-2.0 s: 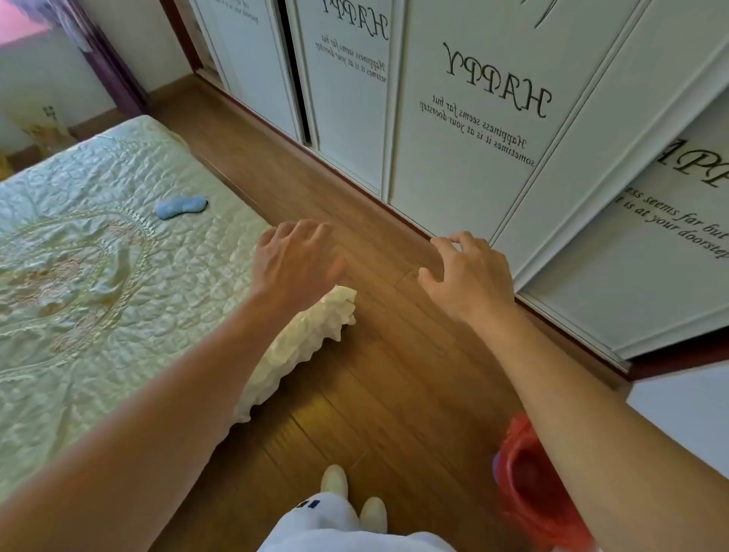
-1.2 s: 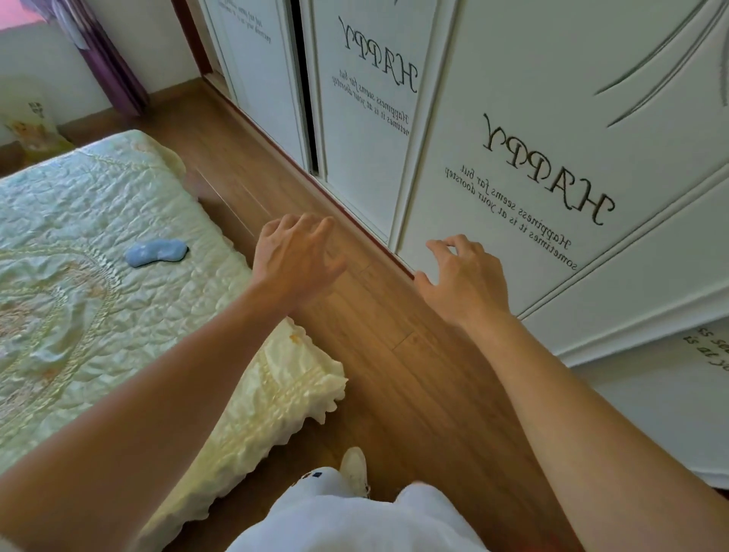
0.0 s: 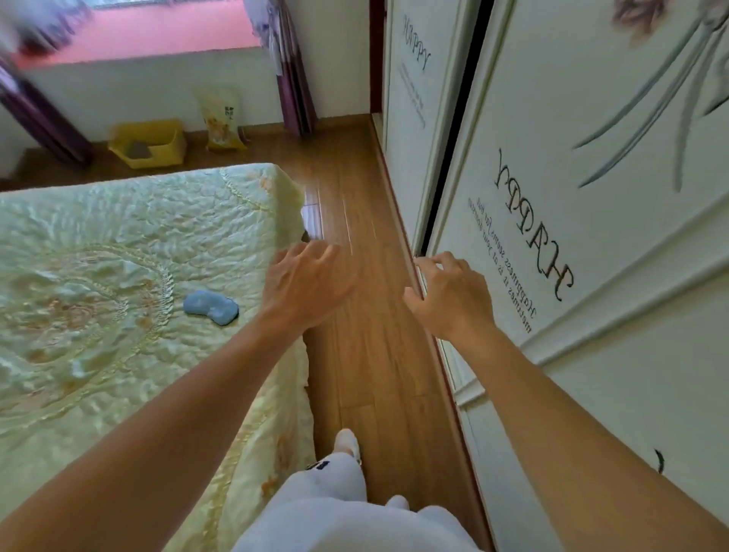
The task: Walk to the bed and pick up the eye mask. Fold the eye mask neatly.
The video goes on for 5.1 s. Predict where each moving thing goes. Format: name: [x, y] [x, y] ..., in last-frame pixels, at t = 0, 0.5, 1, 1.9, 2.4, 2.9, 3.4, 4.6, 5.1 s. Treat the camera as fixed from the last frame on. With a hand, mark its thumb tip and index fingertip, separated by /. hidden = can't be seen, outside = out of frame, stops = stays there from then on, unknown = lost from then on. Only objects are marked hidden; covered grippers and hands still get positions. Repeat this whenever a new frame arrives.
blue eye mask with black back: [211, 306] [211, 306] [211, 306] [211, 306] [211, 306] [204, 305] [203, 298] [88, 205] [80, 207]
left hand: [355, 278]/[338, 254] [272, 173]/[259, 163] [171, 154]/[153, 153] [129, 253]/[111, 261] [184, 306]/[171, 300] [205, 319]/[193, 303] [208, 309]/[204, 297] [91, 196]/[100, 203] [72, 211]/[78, 204]
right hand: [409, 289]/[419, 264] [307, 179]/[312, 166] [208, 145]/[208, 136] [144, 218]/[129, 222] [224, 280]/[212, 287] [228, 304]/[217, 313] [200, 287]/[198, 293] [56, 207]/[41, 210] [73, 195]/[40, 195]

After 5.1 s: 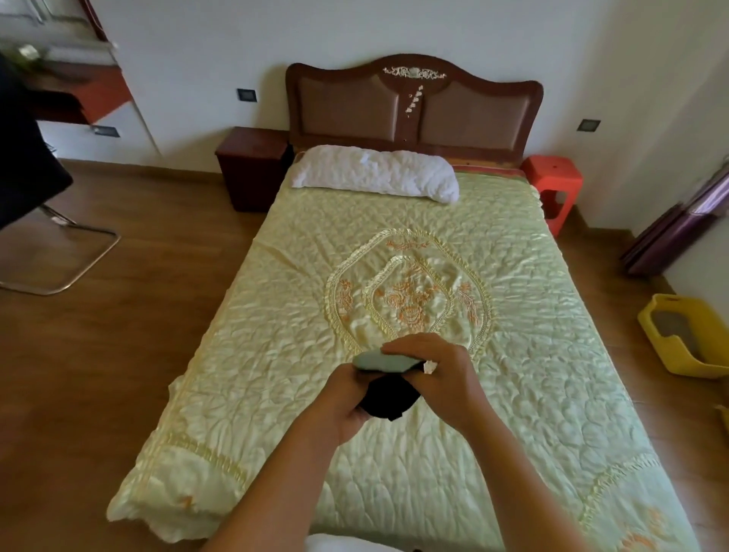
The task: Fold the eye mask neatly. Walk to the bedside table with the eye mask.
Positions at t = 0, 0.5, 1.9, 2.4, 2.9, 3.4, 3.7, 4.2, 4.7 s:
blue eye mask with black back: [387, 381] [393, 374] [300, 417] outside outside outside outside outside outside
left hand: [385, 372]/[399, 375] [390, 352]/[407, 357] [299, 420]/[298, 414] outside outside outside outside outside outside
right hand: [407, 372]/[386, 350] [424, 376]/[393, 350] [321, 405]/[315, 412] outside outside outside outside outside outside

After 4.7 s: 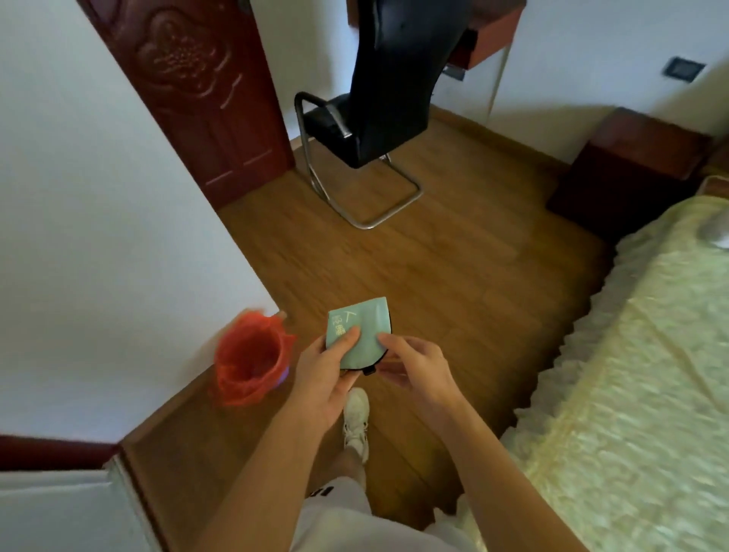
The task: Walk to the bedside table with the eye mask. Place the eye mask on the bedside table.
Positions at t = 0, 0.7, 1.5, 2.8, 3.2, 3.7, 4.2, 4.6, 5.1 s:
blue eye mask with black back: [360, 331] [455, 178] [637, 115] [705, 41] [719, 31] outside outside [694, 83] [656, 135]
left hand: [360, 336]/[357, 330] [455, 174]/[454, 180] [640, 109]/[629, 118] [710, 33]/[703, 40] [724, 24]/[719, 28] outside outside [694, 82]/[692, 81] [656, 132]/[650, 134]
right hand: [378, 337]/[375, 345] [466, 182]/[460, 192] [656, 111]/[635, 132] [717, 40]/[703, 53] outside/[722, 41] outside outside [707, 87]/[706, 97] [671, 149]/[670, 156]

